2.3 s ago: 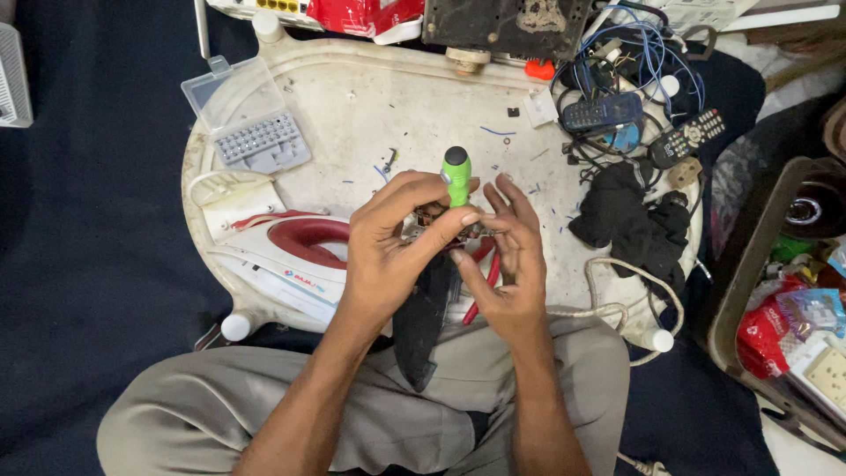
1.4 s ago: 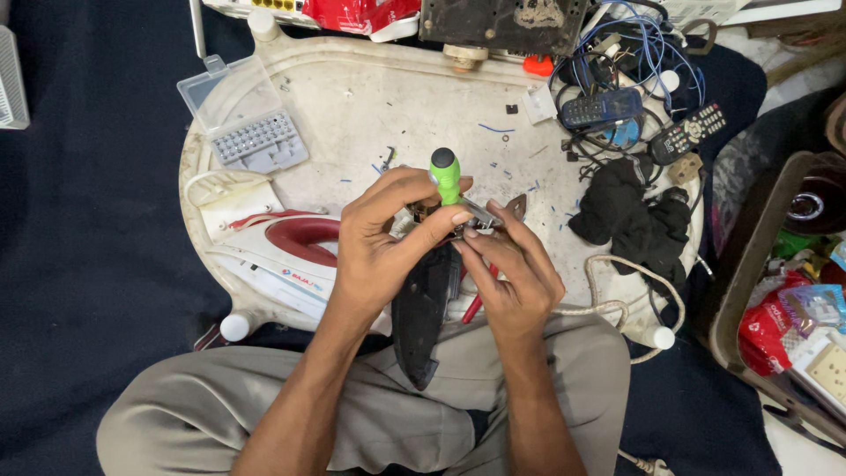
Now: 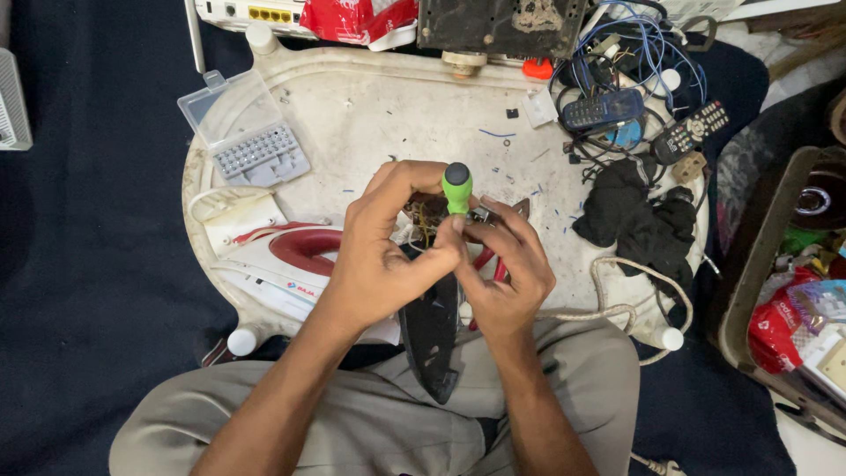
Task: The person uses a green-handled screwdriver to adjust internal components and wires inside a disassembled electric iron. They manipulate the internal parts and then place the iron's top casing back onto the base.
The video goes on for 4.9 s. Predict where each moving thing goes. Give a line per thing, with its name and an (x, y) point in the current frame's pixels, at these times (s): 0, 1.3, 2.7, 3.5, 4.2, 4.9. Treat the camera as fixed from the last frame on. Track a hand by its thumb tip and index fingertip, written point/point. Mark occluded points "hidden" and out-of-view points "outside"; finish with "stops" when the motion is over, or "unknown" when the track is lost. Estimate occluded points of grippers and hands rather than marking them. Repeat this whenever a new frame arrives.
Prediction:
left hand: (451, 228)/(451, 184) (460, 225)/(428, 152) (460, 223)/(471, 179) (459, 210)/(476, 161) (469, 210)/(466, 166) (469, 206)/(463, 156)

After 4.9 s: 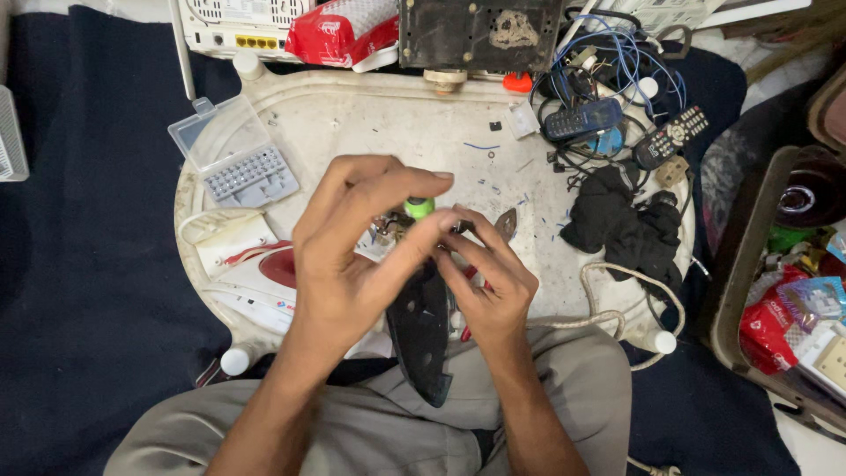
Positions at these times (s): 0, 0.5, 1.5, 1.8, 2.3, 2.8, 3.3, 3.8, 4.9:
green-handled screwdriver: (419, 209) (412, 209) (429, 223) (438, 213) (435, 231) (437, 231) (434, 229) (446, 222) (427, 217)
metal iron soleplate with wiring: (404, 227) (401, 229) (411, 237) (428, 227) (413, 218) hidden hidden hidden (408, 238)
left hand: (444, 219)/(434, 171) (436, 222)/(429, 175) (455, 238)/(429, 183) (439, 240)/(447, 183) (450, 238)/(446, 206) (455, 241)/(445, 200) (448, 233)/(448, 188) (451, 239)/(440, 188) (451, 215)/(442, 167)

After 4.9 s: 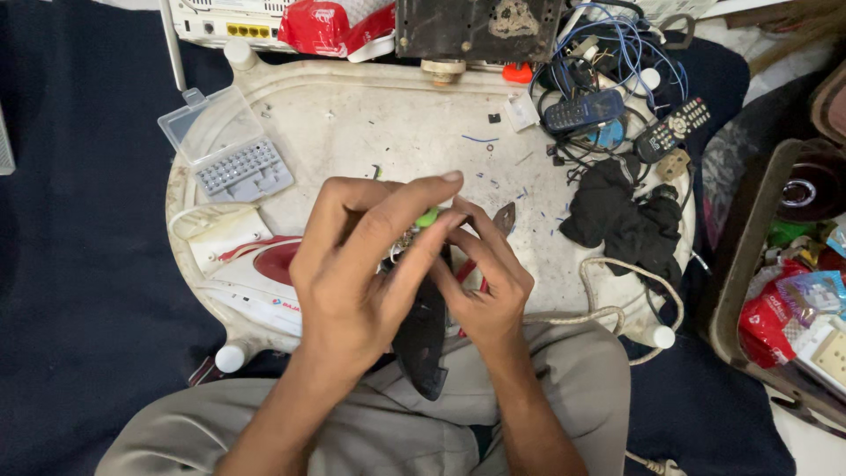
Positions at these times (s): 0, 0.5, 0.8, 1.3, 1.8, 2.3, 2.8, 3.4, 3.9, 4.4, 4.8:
green-handled screwdriver: (428, 218) (424, 229) (445, 225) (447, 236) (428, 217) (441, 222) (447, 227) (452, 229) (456, 231) (461, 251) (464, 267)
metal iron soleplate with wiring: (407, 235) (406, 240) (408, 221) (412, 220) (407, 233) (406, 207) (406, 208) (409, 201) (416, 216) (415, 203) (416, 212)
left hand: (454, 216)/(445, 167) (449, 228)/(423, 198) (448, 243)/(454, 194) (459, 243)/(445, 204) (454, 228)/(420, 188) (451, 231)/(435, 182) (465, 231)/(437, 188) (464, 250)/(469, 214) (469, 239)/(449, 194) (464, 253)/(468, 218) (466, 282)/(470, 252)
right hand: (431, 253)/(450, 224) (431, 253)/(452, 227) (430, 256)/(454, 230) (432, 252)/(456, 219) (429, 252)/(454, 226) (432, 246)/(466, 217) (463, 238)/(477, 213) (468, 243)/(484, 214) (463, 239)/(487, 214) (470, 238)/(488, 214) (469, 248)/(485, 216)

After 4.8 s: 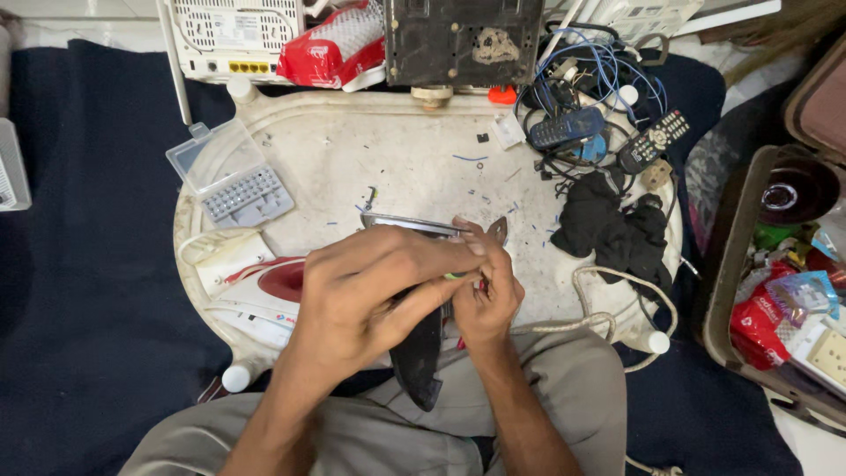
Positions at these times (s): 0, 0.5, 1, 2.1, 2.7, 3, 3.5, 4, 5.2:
green-handled screwdriver: (452, 275) (447, 259) (373, 231) (331, 333) (331, 362) (382, 313) (396, 299) (409, 299) (474, 366)
black plastic iron base cover: (416, 342) (413, 335) (413, 329) (429, 369) (442, 367) (437, 368) (433, 358) (440, 363) (438, 336)
metal iron soleplate with wiring: (412, 227) (415, 233) (418, 239) (446, 255) (463, 244) (460, 248) (469, 257) (457, 247) (439, 256)
white and red iron top casing: (288, 299) (288, 299) (288, 299) (287, 375) (307, 349) (300, 351) (305, 320) stops
left hand: (455, 289)/(456, 261) (455, 273)/(458, 232) (405, 240)/(361, 197) (305, 342)/(303, 330) (306, 322)/(329, 316) (420, 302)/(410, 279) (427, 299)/(405, 283) (420, 295)/(409, 275) (456, 378)/(461, 335)
right hand: (464, 260)/(477, 230) (462, 257)/(474, 230) (459, 252)/(470, 239) (418, 318)/(487, 268) (427, 305)/(512, 254) (425, 329)/(507, 260) (467, 306)/(503, 283) (461, 313)/(466, 291) (469, 314)/(467, 298)

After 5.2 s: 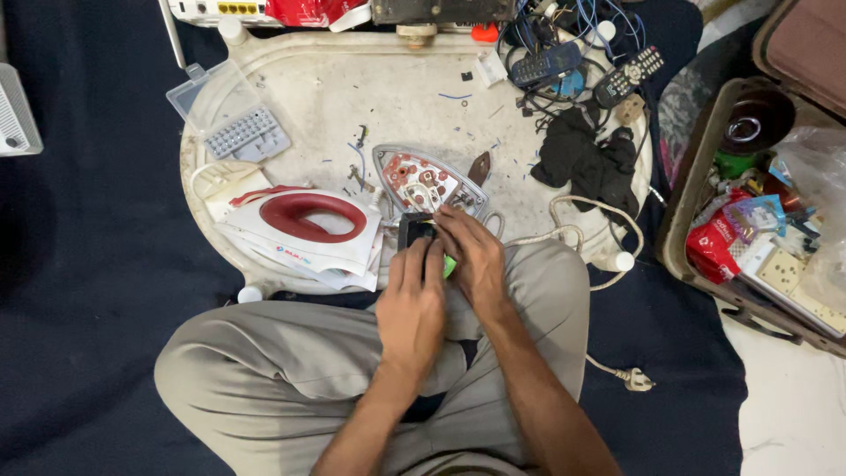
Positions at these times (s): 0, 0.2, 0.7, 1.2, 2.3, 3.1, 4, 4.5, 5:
green-handled screwdriver: (447, 266) (432, 270) (440, 267) (460, 287) (393, 238) (397, 225) (391, 212) (383, 226) (390, 234)
black plastic iron base cover: (418, 246) (418, 247) (429, 243) (427, 247) (435, 279) (416, 292) (417, 283) (416, 275) (420, 275)
left hand: (433, 277)/(436, 240) (419, 282)/(420, 245) (435, 269)/(434, 246) (461, 290)/(452, 258) (403, 226)/(395, 220) (423, 217)/(397, 229) (400, 210)/(386, 204) (395, 213)/(389, 213) (416, 230)/(402, 218)
right hand: (444, 230)/(441, 214) (439, 230)/(440, 217) (441, 233)/(440, 214) (440, 237)/(438, 211) (435, 241)/(437, 214) (430, 245)/(433, 224) (418, 228)/(418, 211) stops

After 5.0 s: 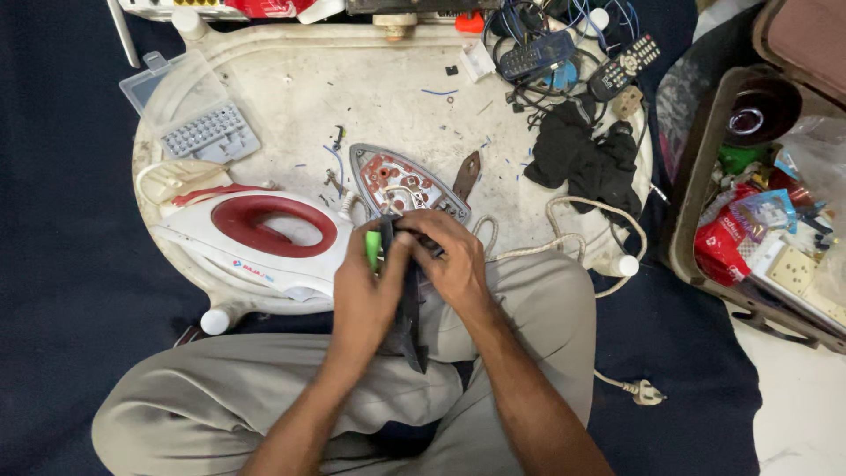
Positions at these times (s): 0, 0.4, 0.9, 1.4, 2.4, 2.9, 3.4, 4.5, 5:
green-handled screwdriver: (373, 250) (370, 253) (384, 261) (387, 259) (384, 256) (389, 250) (397, 245) stops
black plastic iron base cover: (407, 294) (402, 292) (417, 289) (418, 285) (422, 288) (432, 279) (438, 278) (450, 278) (448, 280)
left hand: (401, 245)/(386, 231) (406, 257)/(387, 226) (423, 259)/(393, 218) (430, 257)/(389, 216) (430, 257)/(398, 221) (408, 239)/(404, 209) (398, 255)/(399, 215) (395, 242)/(391, 219) (393, 254)/(395, 223)
right hand: (406, 238)/(406, 219) (405, 236)/(413, 216) (422, 231)/(422, 212) (435, 244)/(425, 213) (456, 226)/(431, 222) (459, 218)/(445, 213) (467, 213)/(454, 206) (450, 217)/(440, 218) (449, 221)/(442, 220)

